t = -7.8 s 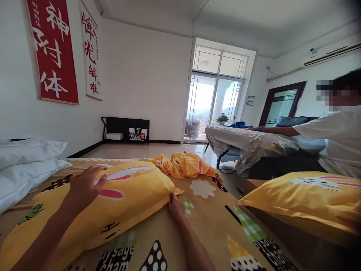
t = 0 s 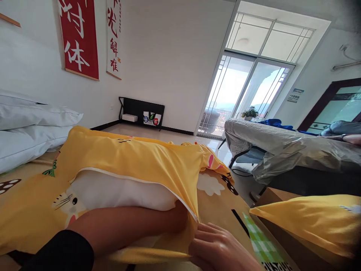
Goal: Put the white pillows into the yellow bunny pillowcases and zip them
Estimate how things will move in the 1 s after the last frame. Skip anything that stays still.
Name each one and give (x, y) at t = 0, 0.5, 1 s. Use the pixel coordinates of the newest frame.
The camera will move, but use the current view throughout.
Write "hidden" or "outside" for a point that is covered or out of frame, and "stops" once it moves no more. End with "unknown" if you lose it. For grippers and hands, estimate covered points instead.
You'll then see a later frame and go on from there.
yellow bunny pillowcase: hidden (123, 167) (118, 198)

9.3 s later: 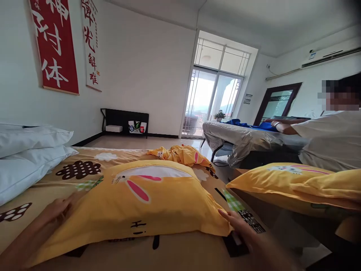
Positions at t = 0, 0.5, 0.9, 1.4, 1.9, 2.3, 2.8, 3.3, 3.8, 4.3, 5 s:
yellow bunny pillowcase: (148, 198) (148, 210) (149, 200) (143, 201) (144, 199) (149, 200) (144, 197) (143, 188) (143, 186) (142, 186) (137, 190)
white pillow: (152, 168) (155, 179) (153, 171) (149, 172) (156, 174) (158, 177) (157, 179) (156, 183) (157, 182) (160, 185) (160, 186)

